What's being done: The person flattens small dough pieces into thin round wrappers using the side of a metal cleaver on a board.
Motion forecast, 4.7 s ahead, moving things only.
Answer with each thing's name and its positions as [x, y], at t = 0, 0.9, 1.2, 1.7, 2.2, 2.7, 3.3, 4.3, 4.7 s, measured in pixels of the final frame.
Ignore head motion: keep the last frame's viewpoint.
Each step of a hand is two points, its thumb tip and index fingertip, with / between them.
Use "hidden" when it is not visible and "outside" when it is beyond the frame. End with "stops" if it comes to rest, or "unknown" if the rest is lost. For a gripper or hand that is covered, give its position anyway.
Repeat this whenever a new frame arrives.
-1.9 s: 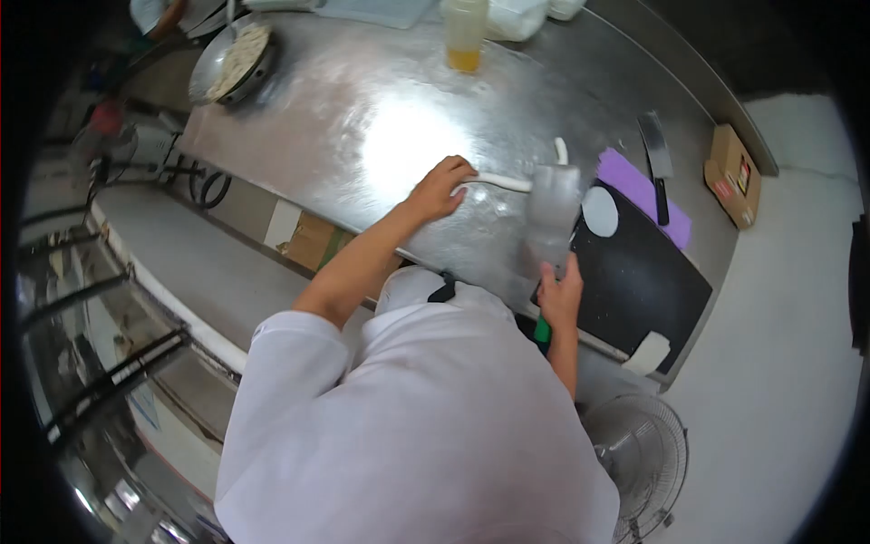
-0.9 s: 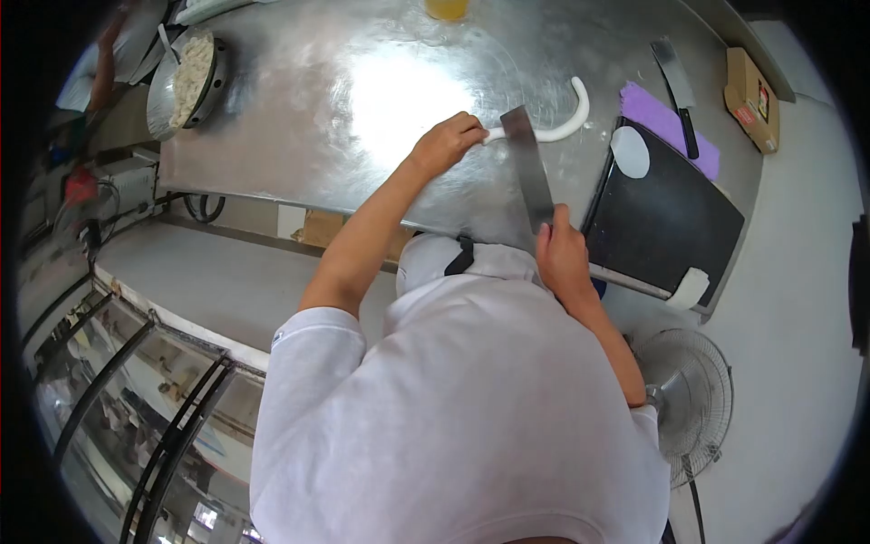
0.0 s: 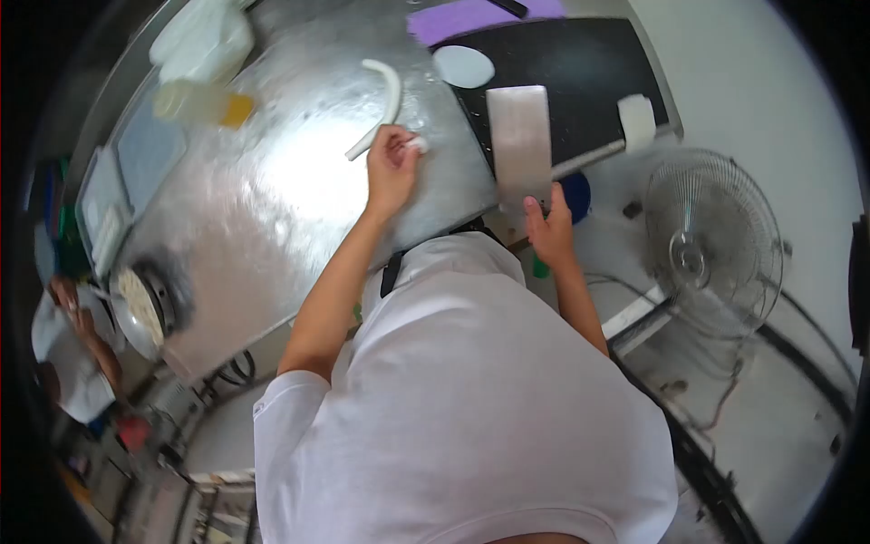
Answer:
metal cleaver with green handle: [522, 163] [646, 186] [662, 163] [632, 138] [639, 146] [587, 276] [548, 166] [570, 133] [582, 138]
white dough piece / round wrapper: [417, 144] [552, 144] hidden hidden hidden hidden hidden [578, 145] [578, 145]
left hand: [417, 147]/[411, 138] [555, 140]/[559, 119] [597, 156]/[599, 116] [598, 164]/[591, 125] [603, 164]/[599, 130] [605, 142]/[603, 108] [567, 160]/[580, 123] [580, 149]/[611, 115] [595, 152]/[625, 118]
right hand: [526, 199]/[532, 194] [639, 211]/[637, 209] [660, 183]/[652, 187] [634, 150]/[630, 167] [637, 159]/[630, 177] [585, 282]/[572, 295] [547, 191]/[556, 183] [560, 171]/[581, 160] [564, 171]/[587, 160]

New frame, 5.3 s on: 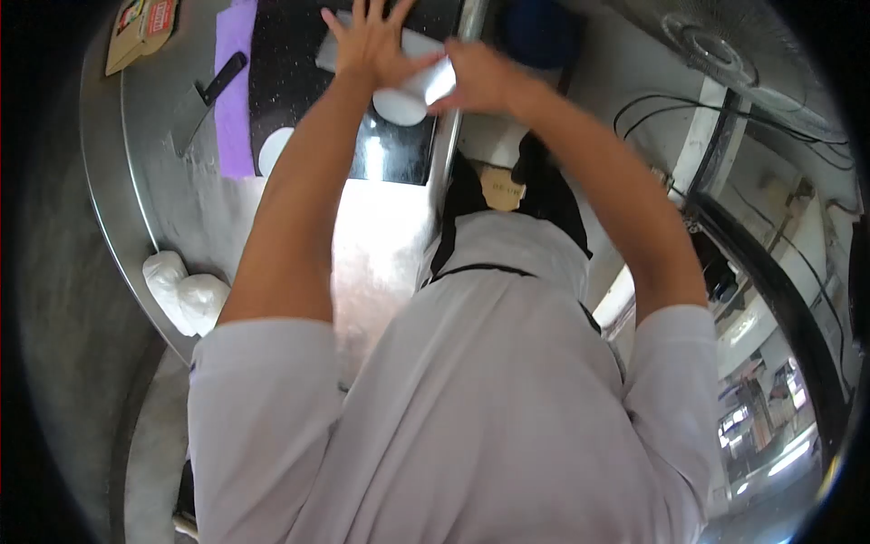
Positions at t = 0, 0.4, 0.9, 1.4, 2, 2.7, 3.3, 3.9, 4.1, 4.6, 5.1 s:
metal cleaver with green handle: [413, 67] [424, 58] [418, 48] [415, 43] [431, 65] [433, 38] [430, 73] [423, 54] [426, 43] [430, 49] [509, 40]
left hand: [449, 56]/outside [459, 45]/outside [449, 36]/outside [446, 27]/outside [460, 39]/outside [454, 11]/outside [457, 58]/outside [447, 60]/outside [447, 51]/outside [455, 47]/outside [416, 72]/[444, 28]
right hand: [436, 110]/[448, 61] [464, 92]/[465, 45] [465, 84]/[462, 35] [463, 73]/[457, 29] [472, 90]/[465, 42] [471, 52]/[465, 6] [464, 110]/[474, 62] [444, 103]/[466, 54] [455, 82]/[473, 34] [467, 83]/[476, 37] [461, 22]/outside

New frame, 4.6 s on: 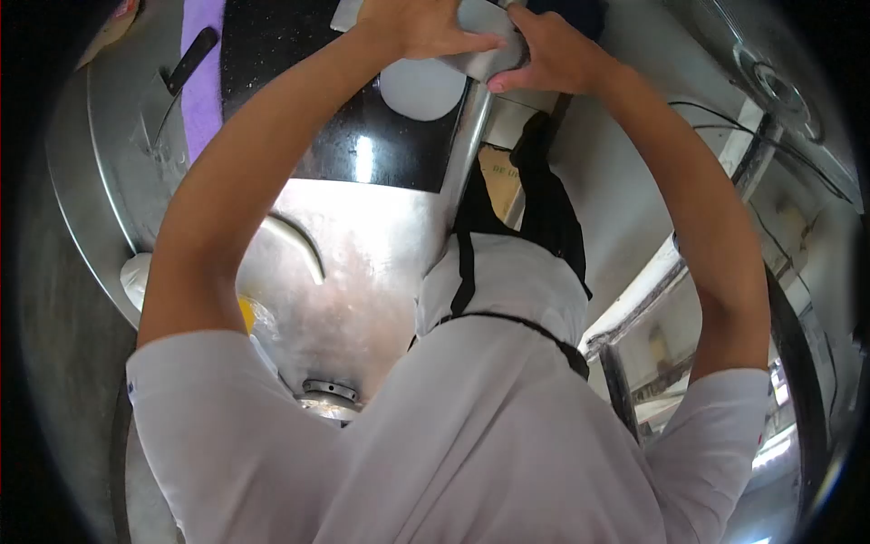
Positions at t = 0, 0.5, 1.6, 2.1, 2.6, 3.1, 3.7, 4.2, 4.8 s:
metal cleaver with green handle: [458, 27] [557, 27] [557, 96] [501, 134] [493, 74] [467, 35] [366, 170] [330, 278] [317, 288]
white dough piece / round wrapper: [421, 83] [421, 83] [417, 102] [290, 121] [256, 150] stops
left hand: [491, 28]/outside [441, 56]/[486, 3] [389, 65]/[407, 60] [271, 130]/[263, 91] [257, 172]/[236, 173] [257, 168]/[248, 176] [320, 292]/[307, 284] [319, 290]/[311, 289] [320, 285]/[312, 286]
right hand: [501, 74]/[514, 17] outside [566, 143]/[587, 114] [521, 175]/[525, 139] [539, 101]/[535, 70] [520, 51]/[511, 25] [424, 161]/[398, 133] [365, 277]/[353, 265] [360, 293]/[346, 282]

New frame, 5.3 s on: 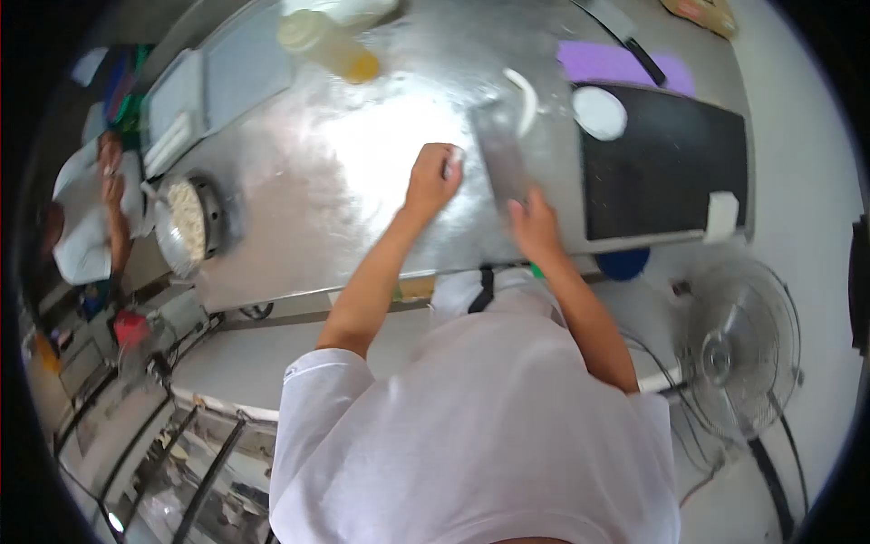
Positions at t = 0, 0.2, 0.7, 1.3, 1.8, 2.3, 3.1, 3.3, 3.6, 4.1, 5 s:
metal cleaver with green handle: [504, 174] [563, 197] [658, 233] [704, 298] [719, 236] [714, 239] [655, 279] [655, 266] [646, 236] [654, 217] [688, 298]
round white dough wrapper: [600, 114] [600, 114] [600, 114] [600, 114] [600, 114] [600, 114] [606, 113] [580, 120] [352, 107] hidden hidden
white dough piece / round wrapper: [600, 112] [600, 112] [600, 112] [600, 112] [600, 112] [600, 112] [606, 110] [579, 117] [350, 105] hidden hidden
white dough piece / round wrapper: [454, 159] [463, 175] [526, 176] [645, 213] hidden hidden [644, 209] stops
left hand: [455, 164]/[452, 157] [457, 177]/[458, 171] [521, 182]/[529, 177] [648, 210]/[664, 201] [674, 248]/[690, 208] [680, 247]/[688, 213] [597, 109]/[584, 97] [579, 114]/[569, 101] [335, 102]/[321, 96] [164, 189]/[157, 199] [656, 207]/[668, 203]
right hand: [514, 202]/[526, 195] [556, 224]/[573, 208] [641, 262]/[646, 259] [691, 314]/[693, 310] [714, 249]/[707, 250] [712, 257]/[705, 264] [646, 297]/[640, 305] [646, 285]/[639, 293] [640, 259]/[638, 260] [649, 241]/[648, 240] [677, 313]/[675, 310]

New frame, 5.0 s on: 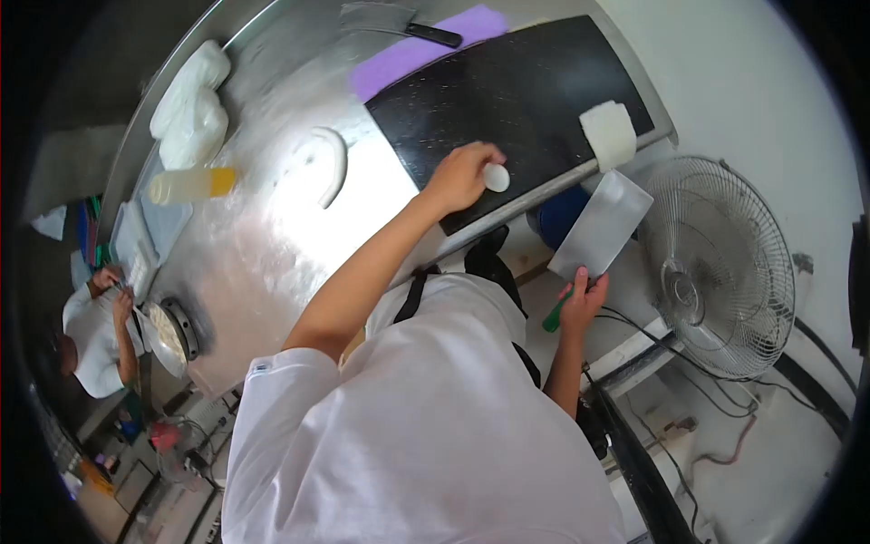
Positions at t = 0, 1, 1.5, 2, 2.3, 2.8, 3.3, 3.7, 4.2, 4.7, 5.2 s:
metal cleaver with green handle: [593, 242] [623, 172] [546, 273] [500, 188] [521, 157] [528, 154] [530, 158] [538, 166] [544, 165] [537, 168] [534, 177]
left hand: [486, 169]/[500, 156] [561, 173]/[543, 138] [532, 117]/[506, 92] [528, 194]/[540, 140] [543, 172]/[564, 120] [541, 179]/[574, 136] [539, 180]/[576, 140] [556, 185]/[581, 134] [569, 182]/[587, 125] [558, 185]/[576, 124] [554, 188]/[577, 129]
right hand: [583, 265]/[584, 262] [618, 183]/[611, 195] [543, 279]/[539, 286] [501, 232]/[528, 214] [515, 205]/[544, 191] [515, 197]/[545, 187] [513, 203]/[544, 190] [528, 210]/[558, 195] [535, 206]/[564, 189] [533, 211]/[558, 186] [530, 216]/[554, 194]

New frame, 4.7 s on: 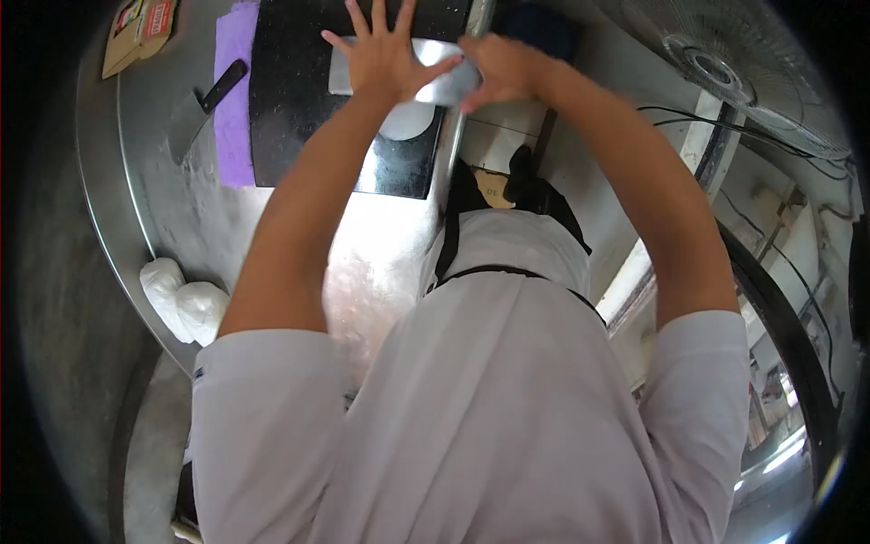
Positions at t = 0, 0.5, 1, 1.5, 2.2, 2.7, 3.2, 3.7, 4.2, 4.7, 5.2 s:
metal cleaver with green handle: [426, 71] [435, 78] [436, 93] [431, 82] [417, 62] [501, 31] [406, 188] [439, 149] [362, 191] [335, 252] [342, 254]
long white dough rope: [303, 238] [303, 238] [303, 238] [303, 238] [303, 238] [303, 238] [303, 238] [303, 238] [288, 234] [283, 240] [272, 239]
white dough piece / round wrapper: [406, 114] [406, 114] [406, 114] [406, 114] [406, 114] [406, 114] [390, 118] [279, 162] stops
left hand: [463, 64]/outside [465, 67]/outside [461, 84]/[424, 8] [446, 80]/[448, 3] [434, 70]/outside [411, 37]/outside [371, 112]/[381, 99] [277, 174]/[270, 177] [326, 271]/[313, 264] [321, 276]/[311, 274] [311, 277]/[306, 277]
right hand: [468, 110]/[468, 58] [474, 113]/[476, 65] [470, 131]/[478, 86] [451, 128]/[470, 78] [442, 110]/[459, 56] [440, 3]/outside [438, 220]/[446, 193] [475, 173]/[472, 149] [403, 183]/[396, 169] [371, 255]/[364, 234] [376, 268]/[370, 237]

